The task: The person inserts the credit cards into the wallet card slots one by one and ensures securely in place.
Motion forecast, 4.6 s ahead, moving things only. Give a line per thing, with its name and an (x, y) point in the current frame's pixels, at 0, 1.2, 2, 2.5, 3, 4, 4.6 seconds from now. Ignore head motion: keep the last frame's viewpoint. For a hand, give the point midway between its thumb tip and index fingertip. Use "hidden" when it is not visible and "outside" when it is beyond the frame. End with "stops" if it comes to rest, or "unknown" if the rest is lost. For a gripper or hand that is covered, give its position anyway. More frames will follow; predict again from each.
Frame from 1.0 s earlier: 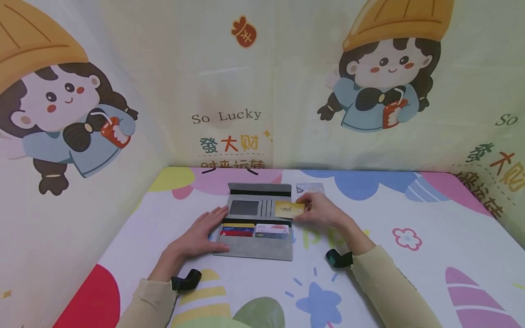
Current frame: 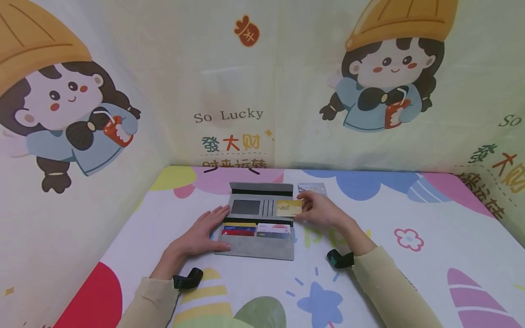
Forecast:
right hand: (297, 210) (290, 211) (283, 211) (281, 211) (280, 210) (280, 208) (287, 201)

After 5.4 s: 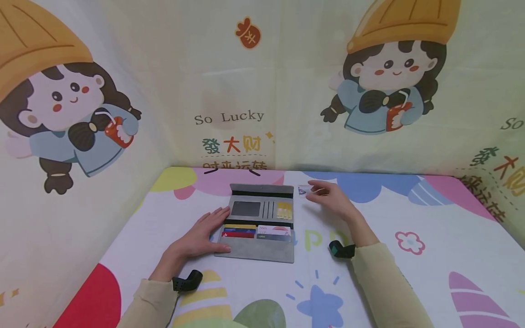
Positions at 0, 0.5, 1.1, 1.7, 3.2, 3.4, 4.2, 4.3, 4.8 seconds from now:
right hand: (308, 191) (317, 188) (319, 191) (322, 196) (320, 196) (319, 195) (319, 190) (318, 190) (313, 190)

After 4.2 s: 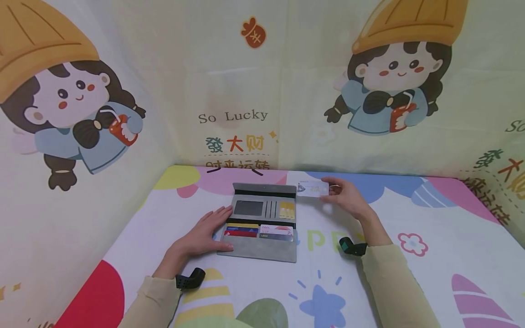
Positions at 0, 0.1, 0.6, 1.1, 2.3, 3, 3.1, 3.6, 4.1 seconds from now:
pale lavender credit card: (313, 189) (313, 189) (308, 188) (300, 194) (291, 207) stops
right hand: (322, 190) (321, 190) (316, 191) (308, 196) (299, 209) stops

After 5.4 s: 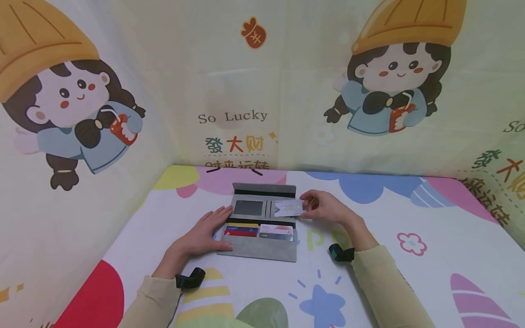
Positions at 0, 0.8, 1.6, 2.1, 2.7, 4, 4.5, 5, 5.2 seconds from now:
pale lavender credit card: (290, 209) (286, 209) (283, 209) (282, 209) stops
right hand: (301, 210) (295, 212) (290, 213) (287, 212) (283, 211) stops

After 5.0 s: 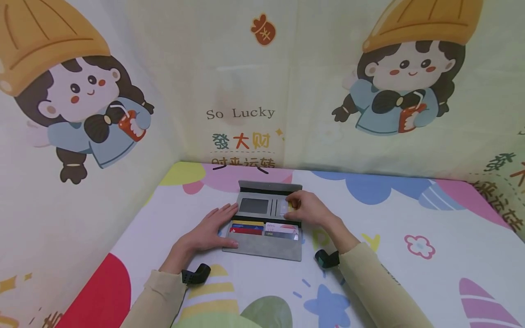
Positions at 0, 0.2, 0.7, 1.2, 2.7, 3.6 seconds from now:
right hand: (285, 210) (285, 211) (284, 210) (285, 210) (310, 213) (336, 221)

